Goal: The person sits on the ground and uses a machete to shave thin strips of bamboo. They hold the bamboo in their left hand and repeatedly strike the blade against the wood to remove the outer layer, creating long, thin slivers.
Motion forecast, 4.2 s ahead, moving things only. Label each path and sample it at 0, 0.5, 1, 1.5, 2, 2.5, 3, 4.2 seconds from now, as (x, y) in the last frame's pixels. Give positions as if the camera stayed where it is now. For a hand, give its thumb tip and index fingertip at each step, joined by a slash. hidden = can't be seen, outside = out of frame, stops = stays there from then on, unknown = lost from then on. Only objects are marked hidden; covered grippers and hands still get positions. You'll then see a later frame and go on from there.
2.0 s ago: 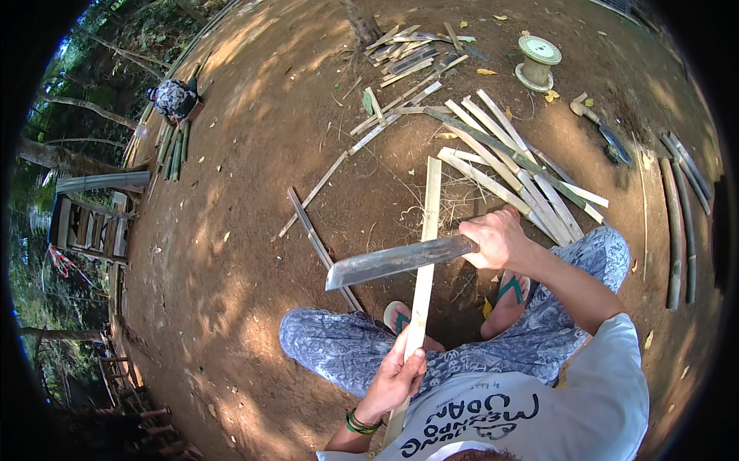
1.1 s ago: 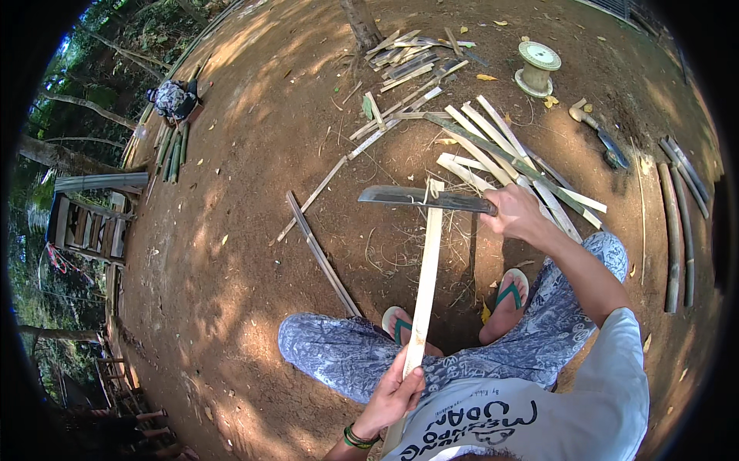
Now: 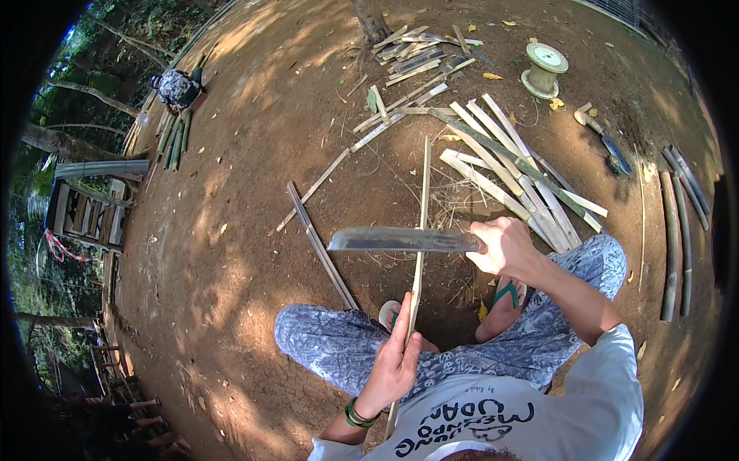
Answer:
machete: (409, 240) (411, 230) (408, 246) (409, 264) (421, 217) (499, 123) (438, 186) (451, 168)
pale bamboo strip with brown back: (416, 288) (417, 288) (414, 290) (419, 290) (418, 299) (419, 306) (416, 287) (412, 288)
left hand: (419, 334)/(407, 294) (415, 344)/(404, 304) (414, 343)/(401, 303) (414, 350)/(405, 310) (413, 359)/(405, 319) (408, 377)/(403, 338) (395, 337)/(403, 307) (412, 336)/(402, 310)
right hand: (471, 258)/(476, 240) (471, 261)/(482, 246) (469, 269)/(478, 252) (478, 254)/(485, 239) (487, 228)/(493, 216) (521, 167)/(529, 167) (482, 229)/(489, 227) (500, 211)/(508, 205)

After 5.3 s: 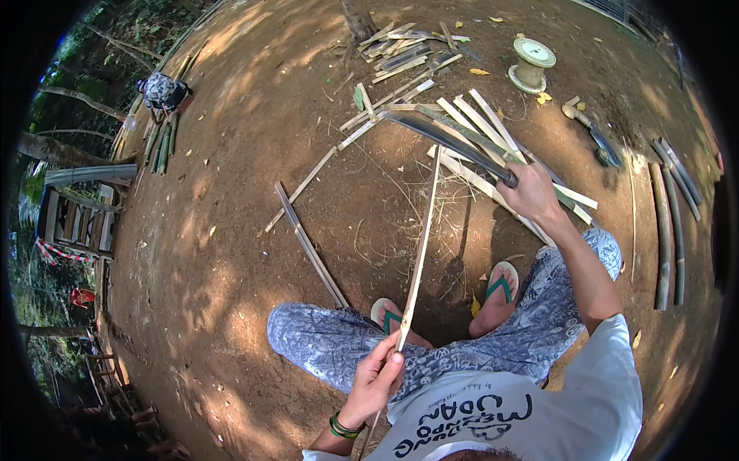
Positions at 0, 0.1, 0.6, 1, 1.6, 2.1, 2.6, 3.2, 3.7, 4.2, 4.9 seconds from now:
machete: (455, 145) (478, 123) (481, 119) (478, 127) (458, 143) (502, 168) (532, 163) (457, 138) (399, 199) (405, 236) (404, 262)
pale bamboo strip with brown back: (412, 297) (370, 286) (247, 223) (277, 214) (299, 250) stops
bamboo strip with mottled green back: (506, 154) (506, 154) (506, 154) (506, 154) (506, 154) (506, 154) (519, 150) (391, 128) (301, 237) (368, 296) (378, 300)
left hand: (398, 352)/(403, 327) (367, 343)/(374, 316) (213, 196)/(219, 181) (269, 210)/(268, 203) (284, 241)/(271, 243) (373, 251)/(351, 238) (392, 275)/(377, 262) (300, 172)/(302, 169) (180, 270)/(219, 248) (277, 361)/(337, 360) (300, 420)/(343, 374)
right hand: (502, 188)/(509, 184) (515, 173)/(523, 173) (506, 178)/(519, 183) (501, 181)/(514, 187) (493, 193)/(505, 196) (519, 204)/(522, 202) (542, 193)/(545, 188) (484, 176)/(489, 164) (426, 238)/(438, 227) (412, 292)/(419, 294) (426, 298)/(449, 303)

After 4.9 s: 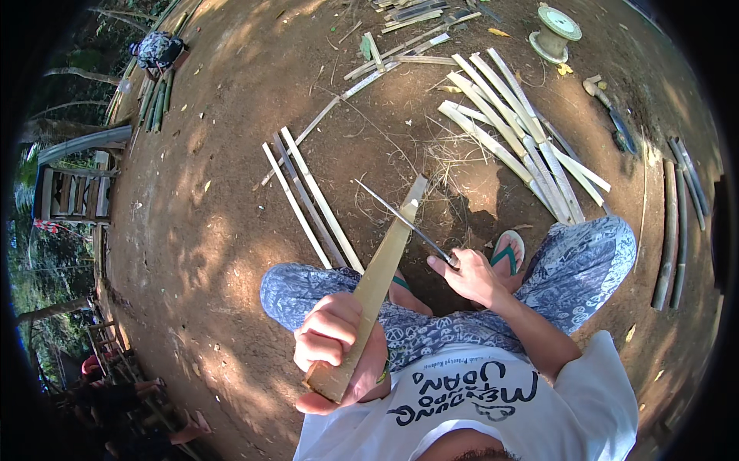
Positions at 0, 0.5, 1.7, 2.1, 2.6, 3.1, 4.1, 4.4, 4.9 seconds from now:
machete: (409, 225) (347, 265) (382, 260) (381, 252) (378, 229) (406, 209) (334, 295) stops
bamboo strip with mottled green back: (381, 271) (364, 272) (367, 279) (362, 280) (357, 276) (369, 272) (364, 276) (365, 283) (362, 282)
left hand: (295, 418)/(342, 362) (272, 390)/(315, 359) (291, 398)/(330, 365) (280, 386)/(324, 361) (274, 378)/(319, 355) (276, 366)/(320, 348) (278, 379)/(306, 367) (305, 382)/(329, 375) (292, 379)/(319, 372)
right hand: (431, 265)/(455, 272) (403, 290)/(423, 285) (429, 263)/(445, 263) (427, 263)/(448, 262) (427, 255)/(449, 258) (433, 239)/(453, 243) (408, 319)/(430, 312) (412, 316)/(428, 314) (405, 321)/(423, 311)

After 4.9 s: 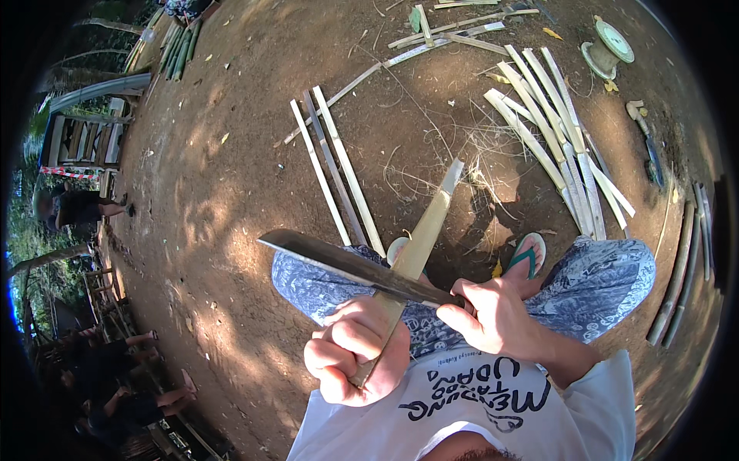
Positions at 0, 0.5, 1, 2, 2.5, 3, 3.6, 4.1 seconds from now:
machete: (364, 271) (408, 217) (401, 234) (361, 289) (372, 275) (422, 221) (403, 237) (417, 218)
bamboo strip with mottled green back: (409, 267) (417, 268) (412, 254) (411, 260) (409, 285) (427, 283) (416, 256) (420, 248)
left hand: (324, 374)/(353, 365) (336, 382)/(362, 372) (318, 376)/(347, 367) (296, 366)/(340, 361) (318, 375)/(350, 356) (337, 390)/(371, 364) (332, 379)/(358, 366) (317, 456)/(317, 412)
right hand: (439, 313)/(456, 304) (453, 268)/(470, 269) (454, 253)/(469, 253) (436, 319)/(449, 310) (442, 310)/(458, 296) (469, 269)/(482, 271) (458, 251)/(474, 248) (469, 256)/(482, 261)

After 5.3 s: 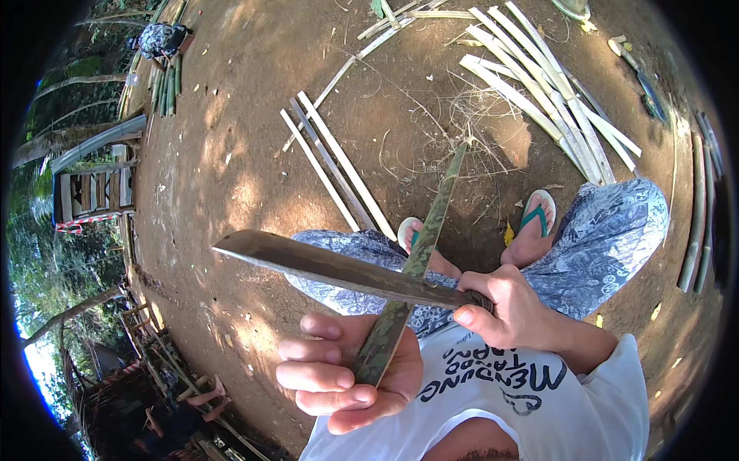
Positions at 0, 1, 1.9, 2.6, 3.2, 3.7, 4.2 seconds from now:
machete: (356, 274) (448, 179) (416, 199) (423, 162) (438, 158) (472, 152) (456, 75)
bamboo strip with mottled green back: (418, 259) (427, 250) (414, 213) (388, 189) (408, 186) (412, 182) (404, 196)
left hand: (328, 437)/(365, 397) (343, 440)/(380, 402) (313, 416)/(340, 381) (235, 355)/(275, 332) (262, 386)/(298, 339) (257, 378)/(304, 339) (290, 435)/(315, 409)
right hand: (447, 327)/(471, 311) (485, 226)/(496, 238) (465, 221)/(474, 225) (461, 191)/(474, 200) (476, 183)/(490, 200) (490, 169)/(505, 185) (441, 96)/(441, 109)

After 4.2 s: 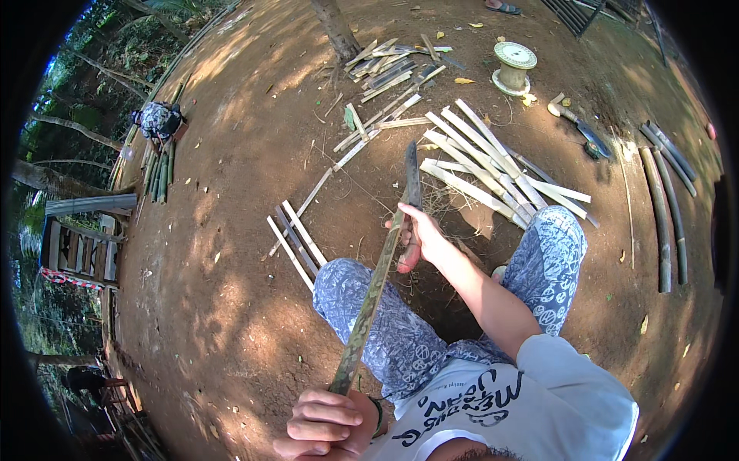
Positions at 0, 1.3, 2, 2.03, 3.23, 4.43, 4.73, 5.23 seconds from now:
machete: (412, 184) (344, 275) (344, 295) (348, 307) (360, 280) (405, 91) (353, 192) (351, 247)
bamboo strip with mottled green back: (375, 288) (365, 217) (349, 273) (352, 269) (365, 275) (358, 296) (356, 280) (357, 274)
left hand: outside/(319, 444) (398, 307)/(394, 278) (394, 349)/(391, 328) (395, 347)/(392, 327) (399, 363)/(394, 333) (383, 397)/(386, 374) (375, 344)/(385, 324) (379, 350)/(393, 334)
right hand: (401, 204)/(402, 215) (415, 254)/(416, 237) (411, 265)/(409, 250) (411, 273)/(409, 257) (413, 242)/(414, 228) (444, 118)/(452, 118) (413, 206)/(420, 200) (420, 245)/(421, 229)

